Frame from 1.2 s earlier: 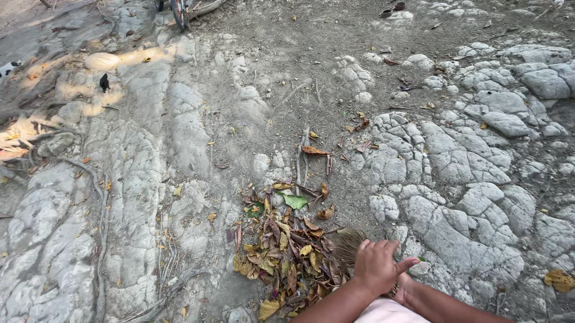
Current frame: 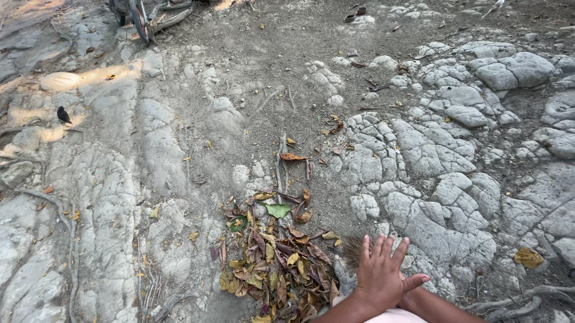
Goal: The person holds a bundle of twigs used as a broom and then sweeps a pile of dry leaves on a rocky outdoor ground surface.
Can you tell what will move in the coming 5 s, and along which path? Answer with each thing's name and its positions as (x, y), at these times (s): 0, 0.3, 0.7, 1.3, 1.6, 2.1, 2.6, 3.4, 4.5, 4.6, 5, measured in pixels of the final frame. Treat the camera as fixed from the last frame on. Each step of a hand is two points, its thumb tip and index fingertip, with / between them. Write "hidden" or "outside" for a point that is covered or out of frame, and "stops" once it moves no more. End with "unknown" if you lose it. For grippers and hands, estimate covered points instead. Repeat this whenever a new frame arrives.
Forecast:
twig bundle broom: (355, 253) (351, 255) (351, 259) (351, 269) (343, 274) (311, 274) outside (287, 280) outside (267, 319) (277, 209)
pile of dry leaves: (277, 260) (277, 260) (277, 260) (277, 260) (277, 260) (277, 260) (277, 260) (270, 258) (257, 236) (257, 236) (248, 196)
left hand: (425, 278)/(404, 236) (423, 277)/(401, 233) (418, 277)/(391, 255) (410, 284)/(389, 265) (397, 294)/(377, 276) outside/(342, 301) outside (327, 319)/(313, 308) outside outside/(286, 311) (296, 249)/(287, 229)
right hand: (392, 248)/(373, 247) (394, 249)/(374, 247) (406, 256)/(377, 252) (407, 256)/(378, 249) (378, 262)/(361, 262) (331, 298)/(324, 313) outside (318, 322)/(321, 322) outside outside (292, 246)/(295, 247)

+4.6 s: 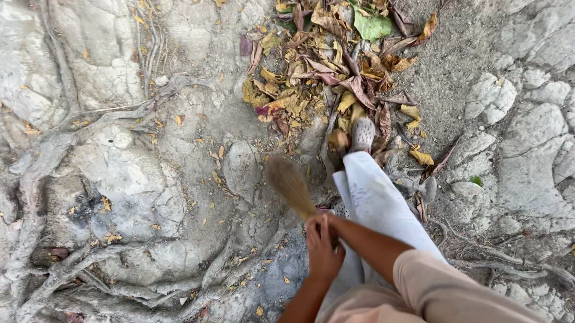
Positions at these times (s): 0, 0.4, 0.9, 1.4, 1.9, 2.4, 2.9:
twig bundle broom: (295, 192) (395, 54) (275, 114) (339, 22) (365, 8) (376, 22) (401, 18)
pile of dry leaves: (328, 74) outside outside outside outside outside outside
left hand: (343, 244)/(327, 215) (395, 165)/(405, 125) (346, 166)/(323, 134) (342, 123)/(346, 81) (351, 107)/(365, 58) (402, 84)/(415, 41) (465, 99)/(486, 49)
right hand: (305, 220)/(306, 223) (376, 130)/(378, 133) (298, 162)/(302, 167) (332, 110)/(335, 111) (343, 86)/(342, 93) (368, 75)/(357, 78) (407, 86)/(401, 89)

